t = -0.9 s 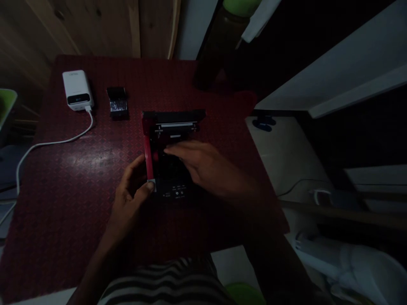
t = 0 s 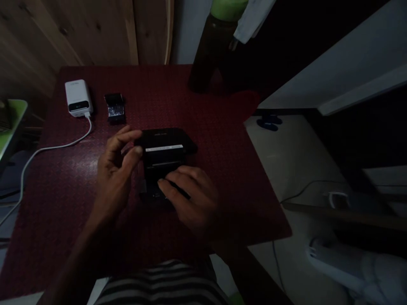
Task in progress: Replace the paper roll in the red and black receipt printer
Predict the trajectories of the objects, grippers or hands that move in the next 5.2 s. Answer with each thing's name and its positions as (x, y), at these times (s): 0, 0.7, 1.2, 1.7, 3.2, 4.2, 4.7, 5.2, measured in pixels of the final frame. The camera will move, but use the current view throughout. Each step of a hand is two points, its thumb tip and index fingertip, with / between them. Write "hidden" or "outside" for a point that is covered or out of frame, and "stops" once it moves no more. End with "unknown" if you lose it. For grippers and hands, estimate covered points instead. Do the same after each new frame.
black hinged receipt printer lid: (165, 142) (163, 153) (163, 154) (164, 151) (161, 123) stops
black-wrapped paper roll with white ends: hidden hidden hidden hidden (188, 153) (198, 150) stops
black-wrapped paper roll with white ends: hidden hidden hidden hidden hidden (196, 179) (225, 180) (163, 160)
left hand: (142, 146)/(139, 137) (148, 167)/(142, 150) (145, 180)/(140, 159) stops
right hand: (168, 182)/(158, 183) (170, 185)/(158, 181) (181, 197)/(195, 167) (178, 196)/(196, 168) (186, 158)/(181, 149) (204, 179)/(201, 169) (213, 186)/(211, 172) (163, 157)/(158, 163)

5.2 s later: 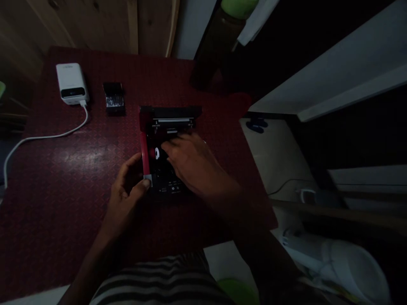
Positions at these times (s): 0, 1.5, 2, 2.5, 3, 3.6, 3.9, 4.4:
black hinged receipt printer lid: (170, 117) (174, 132) (171, 147) (171, 116) stops
black-wrapped paper roll with white ends: (166, 155) (171, 167) hidden hidden hidden (169, 161) (165, 156) (177, 157)
left hand: (150, 175)/(145, 154) (143, 114)/(150, 125) (157, 164)/(146, 145) (152, 172)/(144, 150) (154, 173)/(146, 150) (150, 174)/(144, 151) stops
right hand: (167, 152)/(161, 158) (186, 174)/(180, 184) (184, 181)/(178, 183) (192, 187)/(195, 172) (186, 193)/(198, 168) (198, 173)/(193, 158) (165, 156)/(157, 159) (179, 161)/(168, 155)

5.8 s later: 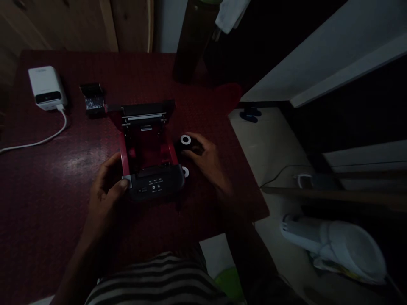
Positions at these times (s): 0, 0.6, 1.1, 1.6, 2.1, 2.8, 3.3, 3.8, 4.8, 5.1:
black hinged receipt printer lid: (142, 114) (142, 114) (142, 114) (142, 114) (142, 114) (146, 146) (146, 147) (146, 146) (148, 124) (146, 115)
black-wrapped paper roll with white ends: (185, 142) (162, 157) (147, 152) (147, 153) (146, 156) hidden hidden hidden (151, 158) (148, 155)
left hand: (127, 176)/(122, 154) (129, 175)/(124, 154) (129, 175)/(124, 155) (128, 175)/(124, 155) (108, 150)/(106, 135) (131, 159)/(123, 142) (132, 161)/(126, 145) (133, 173)/(125, 147) stops
right hand: (182, 150)/(181, 135) (167, 164)/(150, 152) (149, 151)/(143, 154) (150, 150)/(134, 158) (151, 167)/(149, 179) (158, 174)/(144, 175) (158, 177)/(143, 173) (187, 176)/(182, 166) (189, 168)/(177, 161) (155, 151)/(142, 153)

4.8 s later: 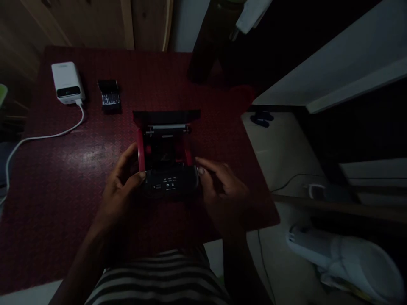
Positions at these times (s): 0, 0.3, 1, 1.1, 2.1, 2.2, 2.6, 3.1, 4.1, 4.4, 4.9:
black hinged receipt printer lid: (167, 121) (165, 112) (165, 112) (165, 112) (165, 112) (165, 112) (165, 112) (165, 112) (165, 112) (164, 114) (164, 144)
black-wrapped paper roll with white ends: (165, 156) (163, 152) (162, 149) (168, 151) (197, 137) stops
black-wrapped paper roll with white ends: (197, 173) (197, 173) (197, 173) (197, 173) (197, 173) (197, 173) (209, 173) (162, 153) (162, 156) (163, 160) hidden
right hand: (203, 168)/(192, 160) (171, 149)/(158, 150) (164, 153)/(155, 147) (169, 156)/(161, 149) (201, 156)/(201, 143) (202, 168)/(199, 157) (207, 176)/(199, 164) (167, 149)/(160, 156) (167, 159)/(162, 169) (177, 166)/(169, 174) (179, 174)/(173, 181)

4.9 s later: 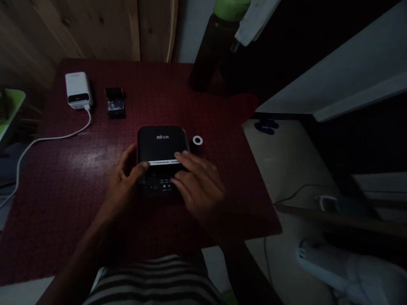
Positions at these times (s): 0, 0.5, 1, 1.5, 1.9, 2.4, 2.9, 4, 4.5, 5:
black hinged receipt printer lid: (163, 147) (163, 148) (162, 148) (162, 148) (163, 125) (161, 118) stops
black-wrapped paper roll with white ends: (196, 142) (196, 142) (196, 142) (196, 142) (196, 142) (196, 142) (196, 142) (196, 142) (210, 143) (162, 156)
black-wrapped paper roll with white ends: hidden hidden hidden hidden (163, 162) (161, 156) (172, 154) (196, 178) stops
left hand: (149, 158)/(141, 142) (148, 160)/(141, 144) (141, 171)/(140, 152) (144, 172)/(141, 153) (144, 172)/(140, 154) stops
right hand: (175, 175)/(170, 181) (180, 180)/(173, 175) (188, 182)/(191, 163) (188, 182)/(192, 165) (188, 181)/(193, 164) (160, 156)/(151, 156) (172, 161)/(165, 153) (215, 170)/(209, 161) (205, 148)/(202, 137) (167, 161)/(158, 158)

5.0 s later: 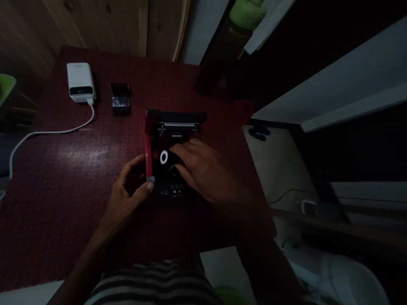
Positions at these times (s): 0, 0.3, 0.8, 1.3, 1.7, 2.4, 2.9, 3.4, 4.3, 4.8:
black hinged receipt printer lid: (177, 120) (177, 120) (177, 120) (177, 120) (178, 140) (172, 151) stops
left hand: (155, 178)/(147, 156) (156, 178)/(147, 156) (155, 178)/(147, 157) (144, 145)/(139, 131) (157, 137)/(152, 135) (159, 162)/(148, 145) (154, 176)/(148, 154) (155, 175)/(150, 152) (153, 175)/(146, 153) (153, 176)/(146, 153)
right hand: (176, 164)/(167, 160) (172, 156)/(165, 159) (174, 160)/(156, 161) (180, 169)/(170, 176) (186, 177)/(176, 178) (183, 181)/(174, 178) (199, 191)/(207, 171) (190, 194)/(205, 173) (169, 154)/(159, 158) (169, 153)/(156, 148)

